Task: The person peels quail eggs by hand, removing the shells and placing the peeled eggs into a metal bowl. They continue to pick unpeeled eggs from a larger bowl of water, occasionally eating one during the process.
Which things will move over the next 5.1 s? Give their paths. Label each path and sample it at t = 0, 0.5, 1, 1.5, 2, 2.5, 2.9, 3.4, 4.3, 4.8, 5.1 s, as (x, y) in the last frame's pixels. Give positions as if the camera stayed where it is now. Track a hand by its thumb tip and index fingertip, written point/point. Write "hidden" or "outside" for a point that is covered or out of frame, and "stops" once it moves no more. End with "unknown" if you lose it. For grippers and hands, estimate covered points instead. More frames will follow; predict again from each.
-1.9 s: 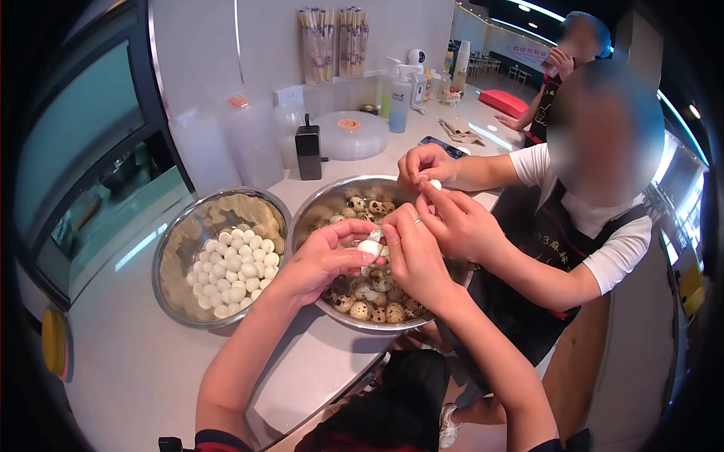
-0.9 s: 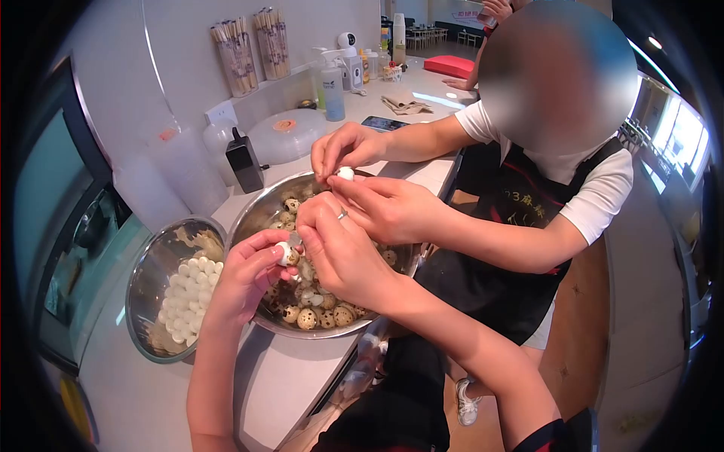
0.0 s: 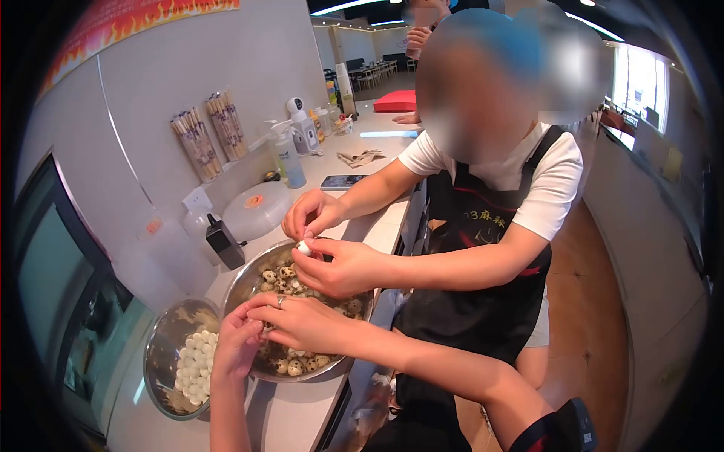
white peeled quail egg: (264, 329) (264, 323) (264, 322) (255, 322) (252, 316) (209, 288) hidden hidden hidden hidden hidden
left hand: (262, 322)/(265, 298) (256, 315)/(261, 307) (255, 311)/(261, 303) (252, 313)/(258, 307) (242, 309)/(252, 302) (219, 273)/(222, 267) (278, 333)/(283, 329) (277, 333)/(278, 331) (274, 326)/(275, 321) (256, 306)/(252, 317) (193, 345)/(192, 346)
right hand: (270, 337)/(257, 317) (268, 332)/(268, 313) (268, 329)/(263, 310) (267, 329)/(262, 320) (272, 317)/(267, 306) (287, 316)/(287, 312) (290, 318)/(292, 315) (290, 323)/(292, 319) (293, 323)/(296, 321) (303, 326)/(310, 321) (305, 323)/(309, 318)

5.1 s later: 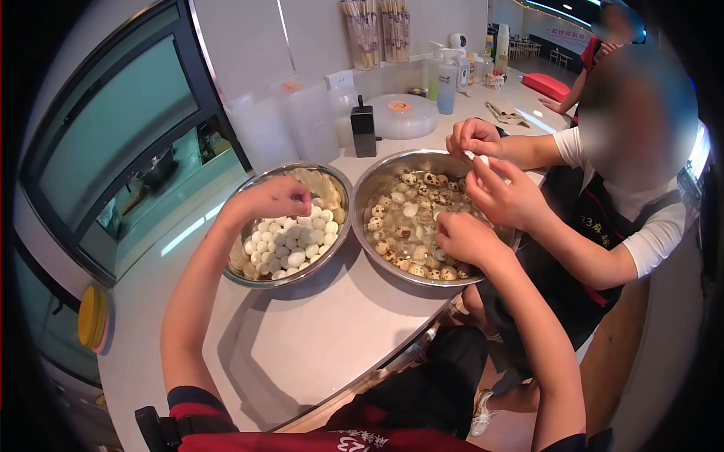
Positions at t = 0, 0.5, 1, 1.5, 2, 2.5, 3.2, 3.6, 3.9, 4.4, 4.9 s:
speckled quail egg: hidden hidden hidden hidden hidden hidden hidden hidden hidden (436, 263) (442, 230)
left hand: (307, 211)/(302, 212) (361, 205)/(360, 202) (408, 230)/(404, 218) (402, 230)/(406, 219) (417, 247)/(414, 239) (405, 244)/(402, 242) (414, 246)/(408, 241) (407, 240)/(407, 239) (408, 241)/(407, 239) (409, 241)/(406, 240) (437, 224)/(432, 232)
right hand: (442, 236)/(445, 233) (433, 242)/(438, 240) (436, 242)/(438, 236) (429, 263)/(422, 249) (426, 246)/(434, 229) (435, 274)/(433, 261) (423, 251)/(427, 238) (429, 247)/(427, 227) (436, 242)/(435, 230) (441, 271)/(442, 260) (432, 245)/(446, 226)

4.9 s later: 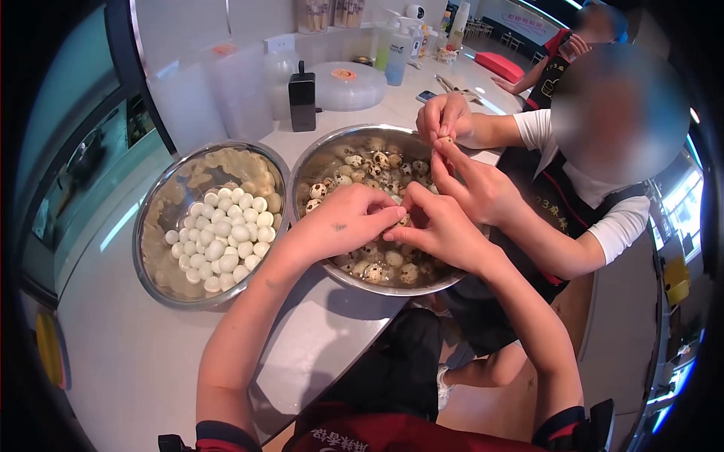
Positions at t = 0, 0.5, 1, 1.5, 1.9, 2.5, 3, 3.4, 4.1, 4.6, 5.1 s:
speckled quail egg: (403, 219) (406, 197) (413, 193) (417, 186) (405, 179) (394, 191) (403, 188) (401, 185) (396, 187) (397, 190) (395, 193)
left hand: (398, 213)/(390, 221) (392, 176)/(401, 191) (408, 193)/(413, 188) (400, 185)/(409, 182) (398, 174)/(404, 168) (406, 188)/(389, 184) (404, 184)/(408, 181) (400, 190)/(405, 172) (399, 190)/(404, 171) (394, 186)/(404, 172) (403, 195)/(409, 185)
right hand: (391, 238)/(407, 215) (411, 213)/(413, 192) (416, 207)/(420, 179) (420, 198)/(412, 174) (413, 188)/(404, 164) (411, 192)/(413, 183) (415, 190)/(420, 186) (425, 181)/(430, 177) (415, 196)/(417, 189) (412, 201)/(417, 194) (410, 204)/(413, 194)

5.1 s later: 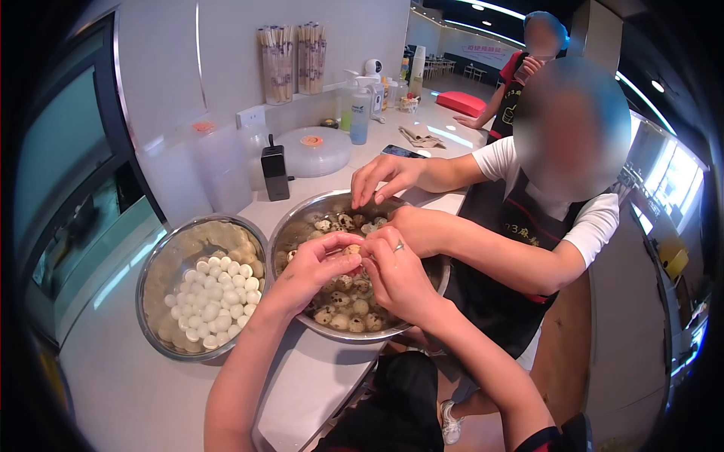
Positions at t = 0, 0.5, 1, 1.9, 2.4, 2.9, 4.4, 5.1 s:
left hand: (358, 254)/(365, 243) (349, 248)/(357, 244) (343, 243)/(357, 239) (347, 243)/(358, 236) (352, 257)/(351, 229) (356, 257)/(353, 239) stops
right hand: (368, 260)/(367, 251) (367, 263)/(369, 254) (382, 252)/(386, 243) (364, 261)/(367, 253) (366, 259)/(369, 249) (367, 255)/(370, 246) (376, 249)/(379, 243) (371, 254)/(373, 250)

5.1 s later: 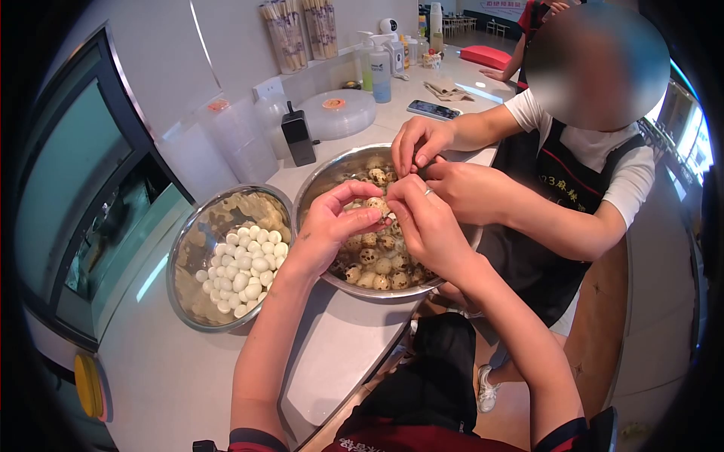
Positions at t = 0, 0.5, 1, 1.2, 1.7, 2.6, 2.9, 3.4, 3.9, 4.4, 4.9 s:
speckled quail egg: (378, 209) (381, 210) (379, 203) (380, 205) (391, 215) (374, 195) (373, 192) (367, 192) (372, 196) (375, 197) (375, 203)
left hand: (378, 209)/(379, 192) (377, 212)/(379, 190) (375, 205)/(379, 184) (376, 206)/(381, 189) (385, 207)/(389, 200) (370, 201)/(377, 178) (367, 200)/(374, 180) (363, 191)/(365, 178) (362, 185)/(374, 180) (368, 190)/(374, 186) (371, 198)/(375, 190)
right hand: (393, 205)/(395, 200) (402, 195)/(408, 190) (395, 202)/(396, 195) (397, 202)/(398, 197) (397, 203)/(398, 198) (397, 197)/(400, 194) (391, 203)/(395, 200) (383, 227)/(385, 221) (377, 215)/(395, 206) (384, 207)/(394, 204) (386, 213)/(392, 211)

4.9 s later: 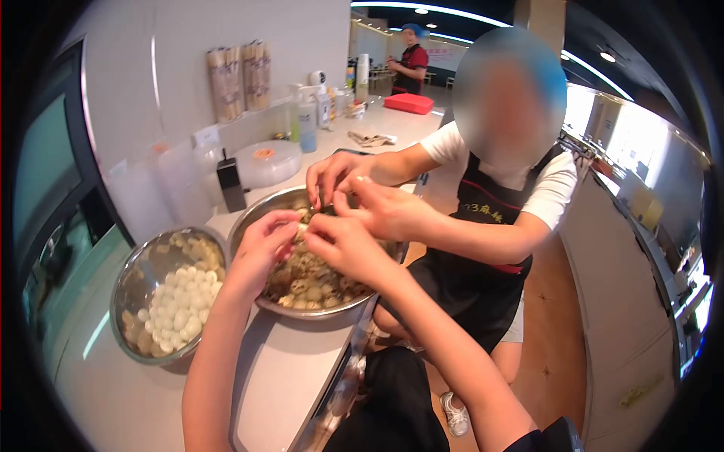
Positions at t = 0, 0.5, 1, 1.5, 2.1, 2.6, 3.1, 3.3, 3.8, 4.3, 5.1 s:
left hand: (295, 226)/(300, 220) (289, 222)/(297, 210) (293, 222)/(300, 215) (300, 229)/(306, 224) (299, 230)/(306, 224) (292, 222)/(292, 220) (295, 227)/(304, 219) (297, 225)/(306, 226) (298, 226)/(306, 227) (298, 226)/(301, 236) (293, 228)/(300, 234)
right hand: (310, 239)/(316, 238) (303, 256)/(310, 254) (304, 239)/(306, 226) (308, 239)/(310, 234) (311, 232)/(315, 226) (310, 236)/(310, 231) (304, 243)/(299, 225) (311, 238)/(309, 230) (307, 238)/(311, 231) (304, 244)/(308, 231) (304, 244)/(309, 238)

